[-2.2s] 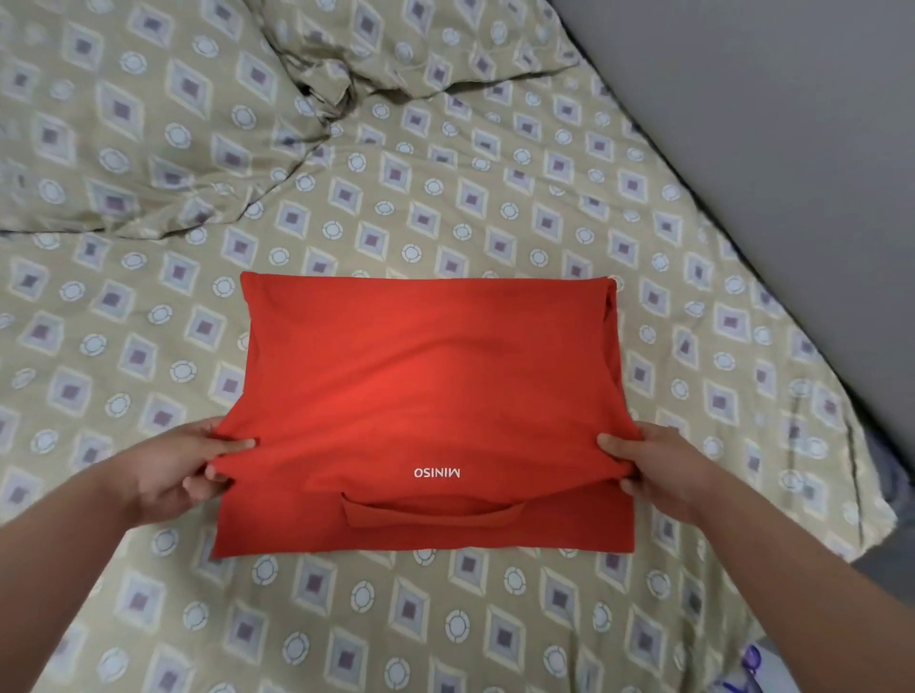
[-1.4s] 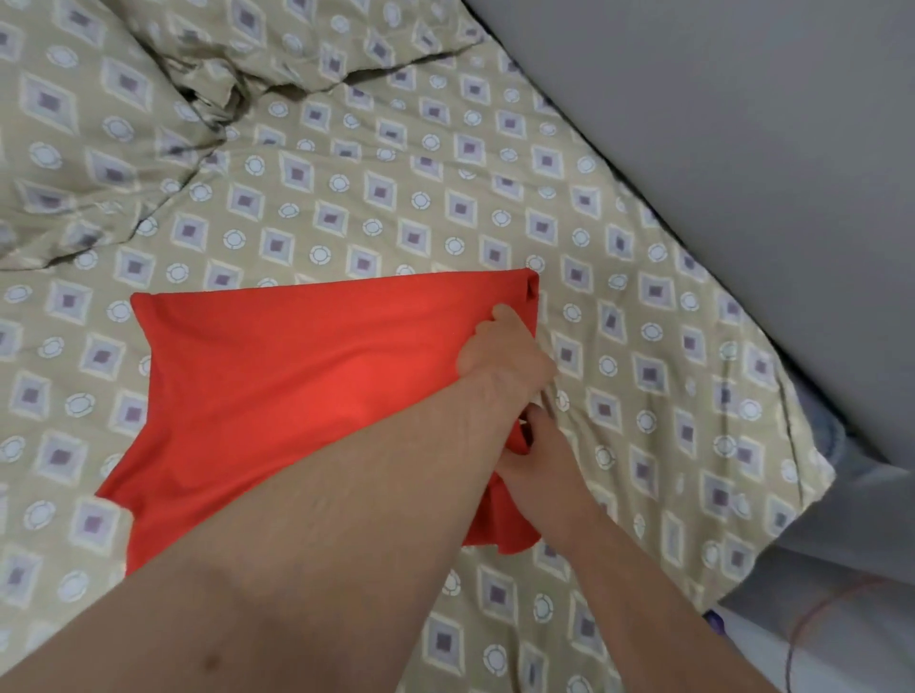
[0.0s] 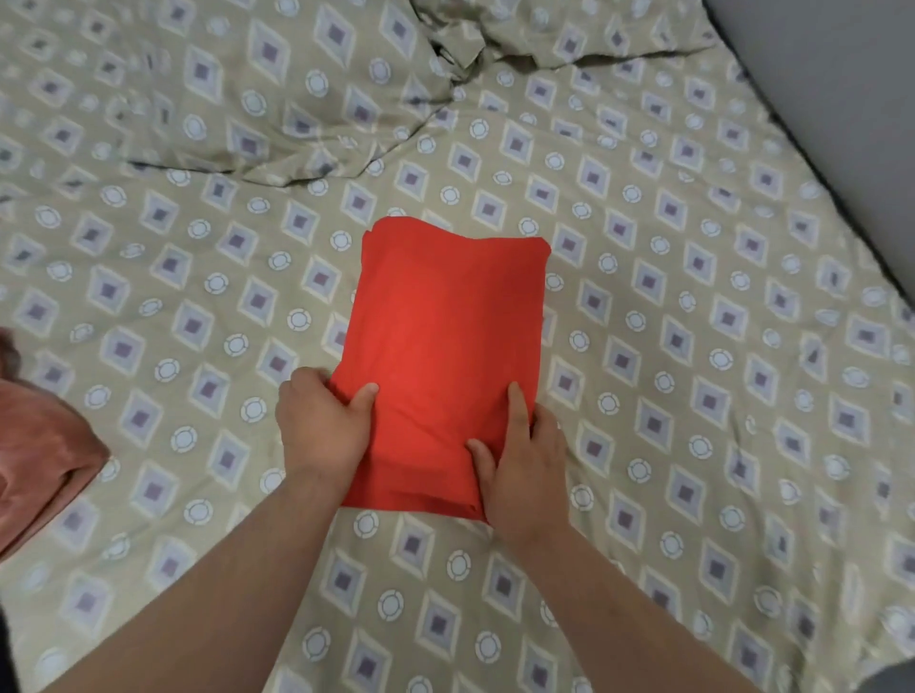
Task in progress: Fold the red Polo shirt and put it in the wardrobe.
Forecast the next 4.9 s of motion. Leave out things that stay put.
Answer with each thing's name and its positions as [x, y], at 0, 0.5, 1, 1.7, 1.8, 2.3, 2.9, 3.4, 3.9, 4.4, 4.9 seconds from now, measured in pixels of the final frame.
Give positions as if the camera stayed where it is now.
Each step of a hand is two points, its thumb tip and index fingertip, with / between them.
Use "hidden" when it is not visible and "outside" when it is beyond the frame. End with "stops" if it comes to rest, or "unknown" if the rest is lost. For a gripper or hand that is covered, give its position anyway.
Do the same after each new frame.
red polo shirt: [443, 369] [445, 465] [460, 494] [471, 456] [470, 453] [502, 480] hidden hidden hidden hidden hidden
left hand: [369, 379]/[332, 382] [371, 554]/[372, 537] [346, 525]/[335, 497] [444, 439]/[407, 372] [438, 422]/[382, 368] [421, 423]/[413, 419] unknown
right hand: [472, 436]/[518, 384] [491, 563]/[499, 542] [556, 550]/[543, 546] [553, 431]/[545, 451] [543, 424]/[551, 446] [601, 426]/[592, 429] unknown

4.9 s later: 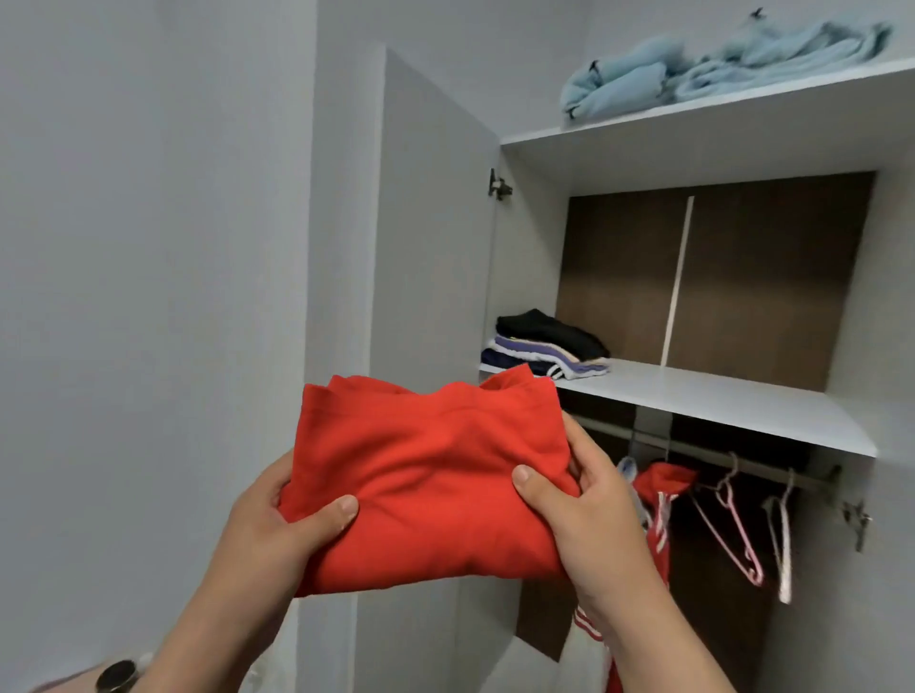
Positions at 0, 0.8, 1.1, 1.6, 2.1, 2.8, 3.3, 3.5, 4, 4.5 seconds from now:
red polo shirt: [429, 483] [502, 400] [543, 373] [564, 307] [552, 323] [547, 331] [551, 322] [551, 322] [551, 322] hidden
left hand: [374, 529]/[350, 452] [466, 403]/[459, 380] [504, 373]/[502, 357] [526, 289]/[525, 279] [517, 306]/[517, 305] [559, 317]/[559, 320] [545, 315]/[548, 317] [563, 319]/[572, 320] [665, 403]/[680, 383] outside
right hand: [511, 473]/[530, 407] [552, 403]/[580, 356] [584, 374]/[600, 337] [597, 306]/[600, 292] [574, 324]/[578, 321] [556, 326]/[568, 322] [585, 349]/[579, 330] [601, 359]/[603, 346] [752, 445]/[772, 413] outside

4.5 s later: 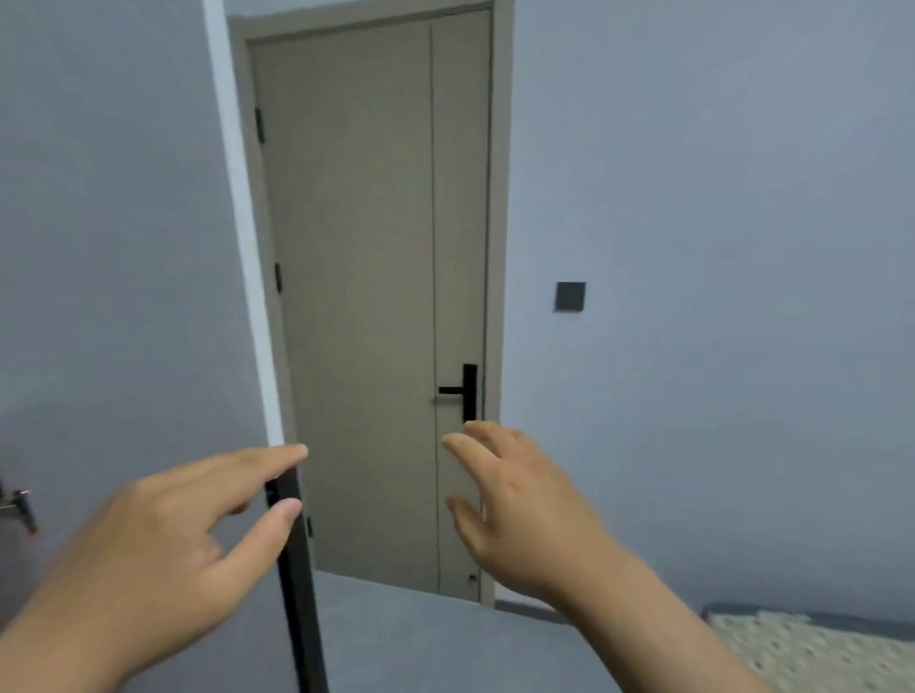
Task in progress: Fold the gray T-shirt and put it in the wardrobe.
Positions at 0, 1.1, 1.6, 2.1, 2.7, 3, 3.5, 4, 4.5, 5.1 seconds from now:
left hand: [291, 510]/[318, 455] [865, 692]/[885, 688] outside outside outside outside outside outside unknown
right hand: [454, 494]/[447, 435] outside outside outside outside outside outside unknown

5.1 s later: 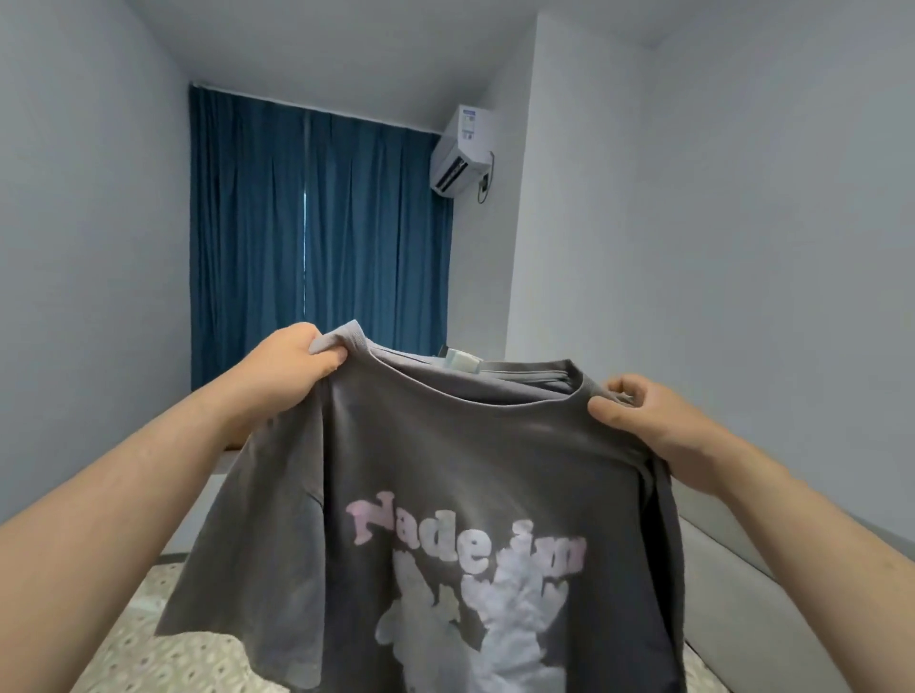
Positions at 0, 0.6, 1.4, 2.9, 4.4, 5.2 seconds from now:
gray printed T-shirt: [465, 550] [518, 605] outside outside outside outside
left hand: [342, 346]/[315, 364] [419, 384]/[414, 399] [608, 476]/[579, 496] outside outside outside
right hand: [583, 409]/[591, 412] [706, 418]/[701, 454] outside outside outside outside

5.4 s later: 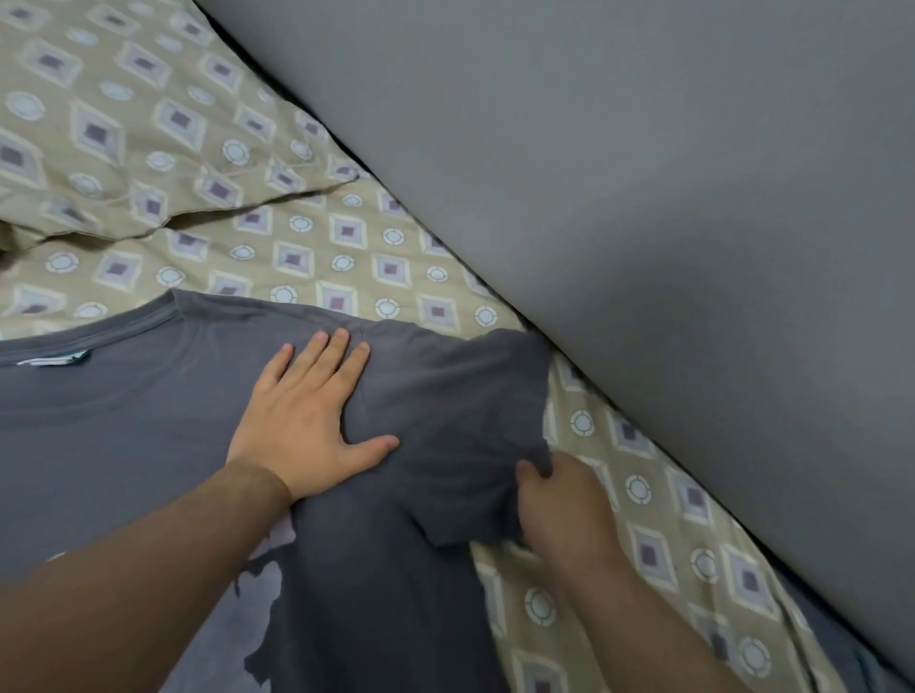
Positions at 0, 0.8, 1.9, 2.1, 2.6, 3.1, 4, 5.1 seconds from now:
gray printed T-shirt: [214, 557] outside outside outside outside [5, 652] outside outside
left hand: [394, 429]/[363, 336] outside outside outside outside outside outside outside
right hand: [525, 456]/[524, 474] outside/[106, 622] outside outside outside outside outside outside

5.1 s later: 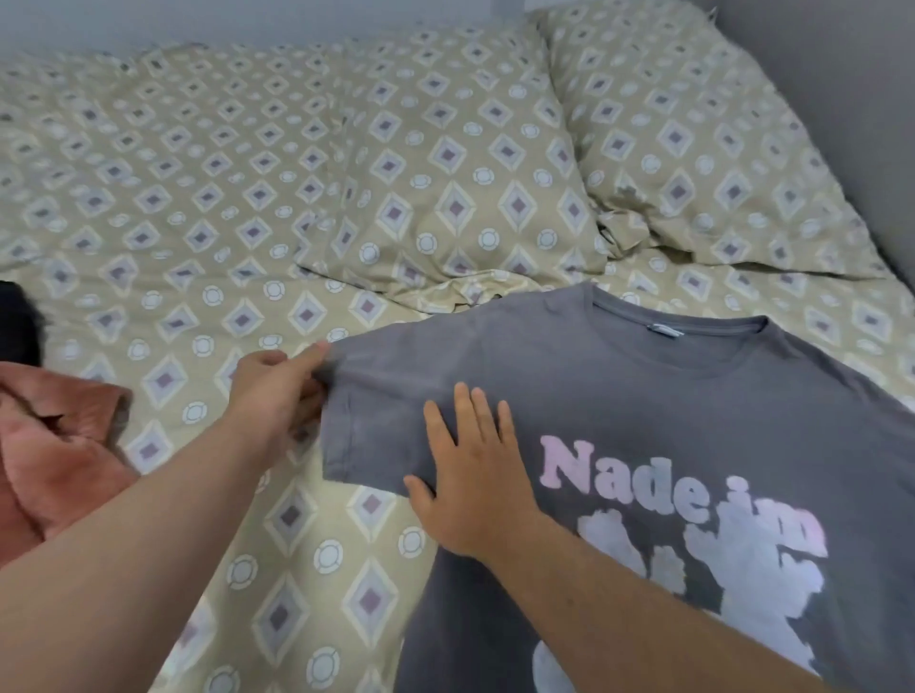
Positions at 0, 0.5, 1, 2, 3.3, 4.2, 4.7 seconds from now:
gray printed T-shirt: [658, 522] [622, 511] [642, 504] [695, 547] [844, 526] [719, 524] [743, 526]
left hand: [334, 349]/[301, 356] [348, 292]/[335, 299] [359, 347]/[347, 357] [583, 440]/[544, 382] outside [846, 417]/[815, 377] outside
right hand: [404, 477]/[428, 400] [343, 489]/[329, 489] [452, 425]/[475, 372] [748, 592]/[752, 519] outside [907, 628]/outside outside

